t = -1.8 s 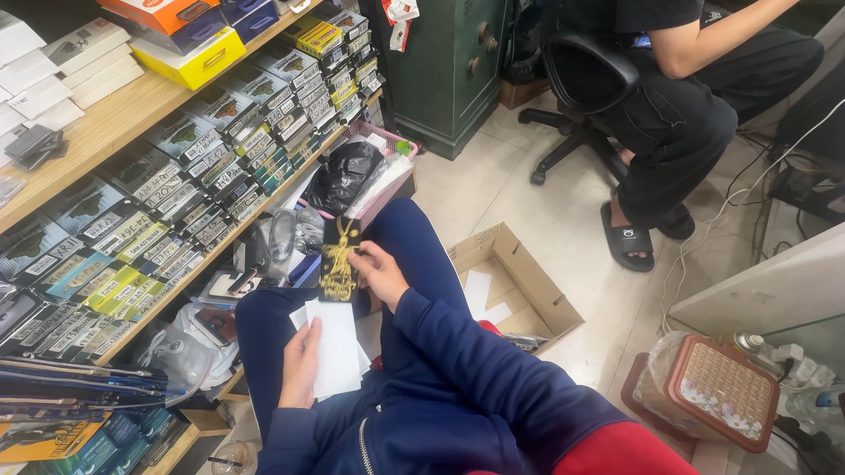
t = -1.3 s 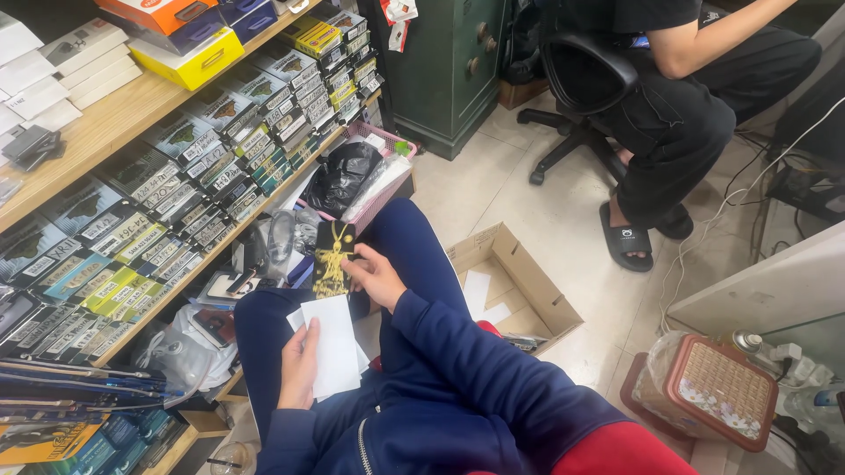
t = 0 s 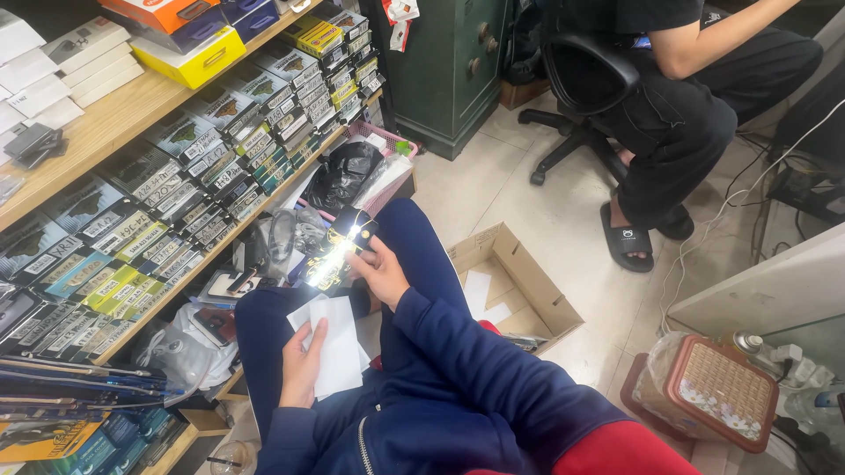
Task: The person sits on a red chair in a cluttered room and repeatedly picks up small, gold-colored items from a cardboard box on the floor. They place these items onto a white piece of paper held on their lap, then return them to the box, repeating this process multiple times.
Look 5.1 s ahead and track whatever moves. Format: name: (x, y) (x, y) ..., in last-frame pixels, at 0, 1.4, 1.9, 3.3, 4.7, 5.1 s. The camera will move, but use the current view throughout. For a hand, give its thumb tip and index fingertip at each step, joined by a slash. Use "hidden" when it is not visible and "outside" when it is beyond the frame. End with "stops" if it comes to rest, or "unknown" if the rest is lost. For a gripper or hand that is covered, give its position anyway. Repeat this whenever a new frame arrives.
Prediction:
white paper sleeve: (335, 340) (331, 342) (450, 211) hidden hidden hidden
white paper sleeve: hidden hidden (326, 344) (327, 348) (335, 332) (338, 330)
right hand: (347, 256)/(347, 238) (329, 310)/(326, 301) (486, 216)/(486, 202) (514, 324)/(522, 331) (338, 300)/(339, 282) (340, 286)/(342, 289)

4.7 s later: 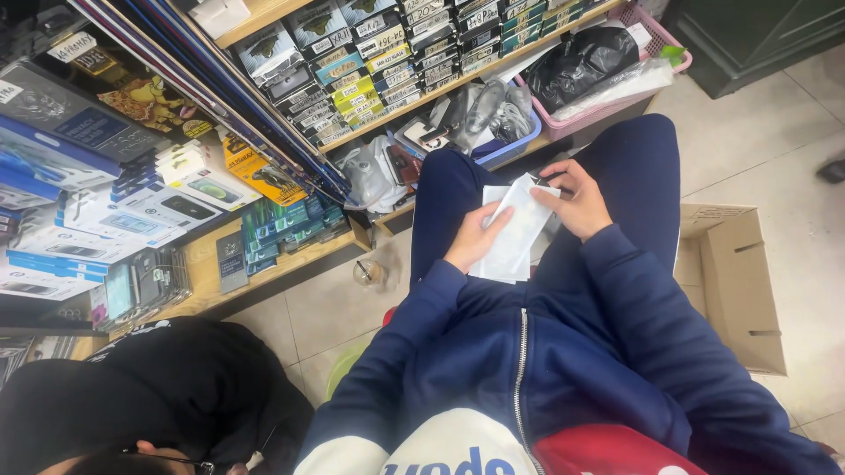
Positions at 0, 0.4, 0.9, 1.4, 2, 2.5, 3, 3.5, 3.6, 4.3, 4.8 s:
black card with gold figure: hidden hidden (571, 176) (583, 153) (532, 172) (535, 176) (539, 178) (542, 178) (537, 181) stops
white paper sleeve: (516, 222) (519, 222) (524, 224) (511, 214) (490, 193) stops
left hand: (514, 210)/(515, 206) (520, 215)/(519, 210) (526, 220)/(524, 214) (509, 205)/(509, 203) (499, 198)/(505, 198) (496, 201)/(504, 202) (502, 202)/(511, 203) (502, 201)/(509, 204) (503, 203)/(509, 205) (501, 199)/(505, 198) (507, 202)/(510, 199)
right hand: (535, 194)/(544, 176) (542, 181)/(541, 185) (582, 150)/(581, 163) (598, 150)/(591, 160) (508, 206)/(494, 192) (509, 205)/(495, 194) (514, 204)/(502, 192) (520, 204)/(507, 187) (537, 181)/(538, 153) (538, 177)/(544, 149) (549, 169)/(563, 136)

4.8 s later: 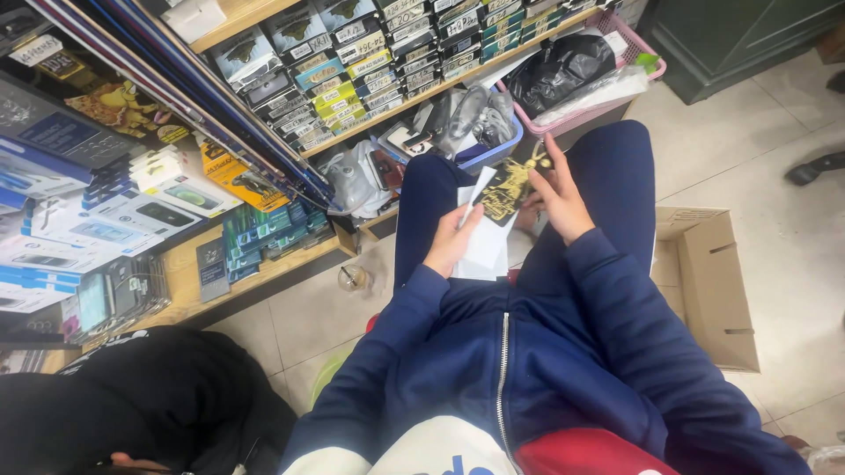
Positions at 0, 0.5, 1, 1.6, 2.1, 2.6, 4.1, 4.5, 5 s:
black card with gold figure: (512, 183) (514, 181) (518, 186) (543, 155) (529, 174) hidden hidden hidden hidden
white paper sleeve: (474, 198) (475, 199) (486, 227) (496, 229) (497, 232) (490, 233) hidden hidden hidden
left hand: (487, 206)/(490, 203) (489, 208)/(491, 204) (489, 207)/(494, 209) (493, 212)/(496, 213) (496, 213)/(499, 213) (488, 209)/(491, 208) (491, 215)/(506, 214) (485, 216)/(500, 209) (503, 223)/(502, 199)
right hand: (527, 174)/(540, 141) (533, 171)/(559, 139) (520, 181)/(516, 178) (545, 166)/(557, 149) (533, 177)/(545, 147) (506, 207)/(504, 192) (662, 326)/(661, 333) (669, 229)/(668, 223) (522, 197)/(520, 181)

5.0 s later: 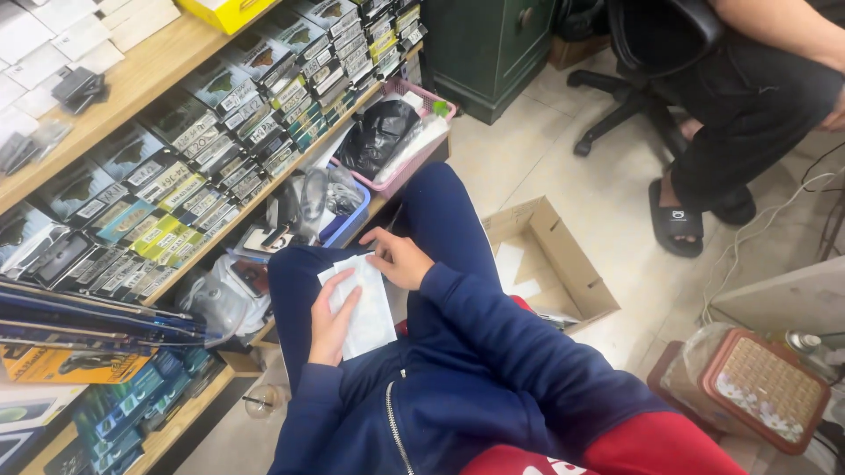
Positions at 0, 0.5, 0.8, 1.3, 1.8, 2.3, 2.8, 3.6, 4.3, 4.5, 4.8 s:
stack of white paper sleeves: (362, 309) (362, 318) (365, 317) (365, 318) (361, 318) (357, 317) (355, 318) (351, 318) stops
black card with gold figure: hidden hidden hidden hidden (371, 227) (367, 246) (365, 250) (360, 247) (351, 245) stops
white paper sleeve: (364, 301) (362, 300) (365, 299) (366, 303) (360, 300) (353, 299) (351, 299) (347, 298) stops
left hand: (360, 290)/(351, 269) (353, 289)/(357, 278) (357, 290)/(362, 279) (360, 291)/(365, 280) (350, 289)/(356, 281) (344, 288)/(353, 282) (340, 286)/(350, 280) (337, 286)/(348, 279) (330, 285)/(340, 278) stops
right hand: (370, 259)/(363, 245) (370, 245)/(370, 256) (363, 262)/(368, 263) (364, 260)/(369, 258) (381, 220)/(377, 226) (374, 230)/(371, 227) (364, 253)/(351, 233) (364, 247)/(351, 229) (362, 256)/(348, 239) (357, 290)/(337, 288) (363, 251)/(351, 233)

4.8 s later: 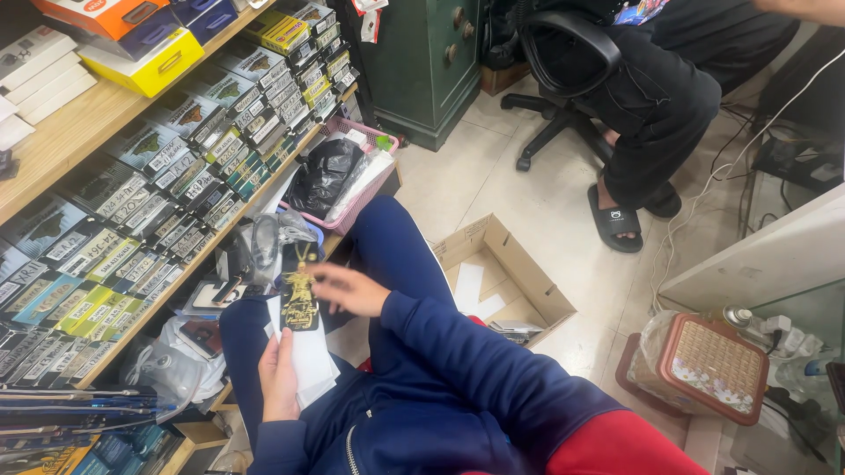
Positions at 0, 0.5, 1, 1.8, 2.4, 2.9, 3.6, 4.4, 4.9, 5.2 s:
stack of white paper sleeves: (308, 363) (315, 362) (316, 361) (315, 362) (313, 361) (316, 361) (333, 359) (318, 360) (316, 357) (310, 350)
black card with gold figure: (300, 286) (315, 288) (318, 286) (317, 287) (306, 287) (315, 285) (319, 295) (307, 287) hidden hidden
white paper sleeve: (301, 346) (289, 325) (291, 323) (291, 323) (284, 324) (291, 323) (325, 352) (323, 348) (319, 349) (352, 257)
left hand: (286, 332)/(297, 323) (297, 332)/(308, 322) (298, 332)/(308, 321) (298, 331)/(309, 322) (292, 331)/(304, 322) (300, 331)/(310, 321) (307, 325)/(316, 323) (308, 323)/(316, 321) (299, 322)/(309, 318) (285, 330)/(305, 319)
right hand: (315, 292)/(302, 276) (313, 305)/(303, 291) (311, 322)/(289, 316) (326, 270)/(323, 235) (317, 280)/(306, 256) (313, 316)/(293, 307) (324, 285)/(324, 285) (316, 295)/(311, 280) (315, 321)/(306, 308) (380, 237)/(372, 214)

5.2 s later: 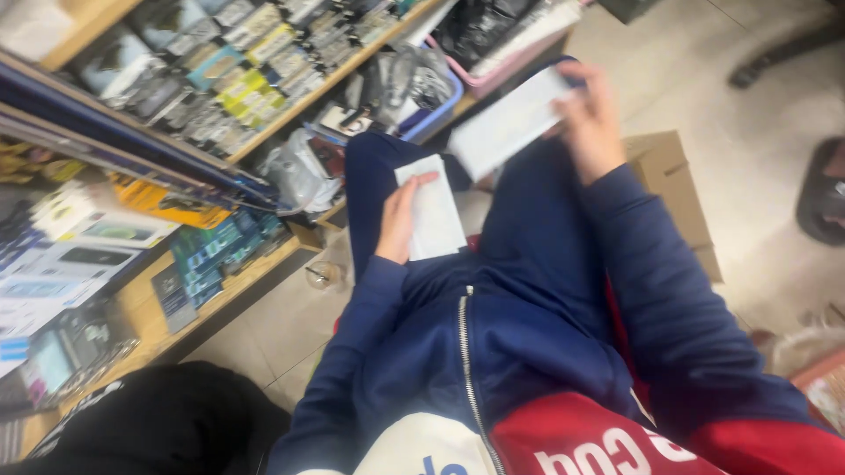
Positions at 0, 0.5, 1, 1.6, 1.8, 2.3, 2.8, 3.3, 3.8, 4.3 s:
stack of white paper sleeves: (430, 208) (435, 211) (442, 213) (445, 214) (450, 208) (449, 213) (444, 211) (441, 219) stops
black card with gold figure: hidden hidden hidden hidden hidden hidden (490, 107) (464, 147) stops
white paper sleeve: (512, 124) (660, 216) hidden hidden hidden hidden hidden hidden hidden hidden
left hand: (414, 179)/(434, 176) (424, 182)/(445, 178) (430, 182)/(450, 174) (450, 190)/(441, 163) (448, 185)/(439, 165) (457, 191)/(456, 184) (445, 182)/(450, 188) (439, 176)/(447, 190) (434, 183)/(445, 183) (435, 185)/(446, 185)
right hand: (557, 109)/(561, 75) (664, 222)/(668, 221) (653, 181)/(658, 181) (460, 161)/(455, 149) (469, 145)/(466, 138) (467, 141)/(468, 143) (511, 100)/(503, 112) (481, 130)/(494, 94) (470, 135)/(462, 104) (471, 136)/(466, 101)

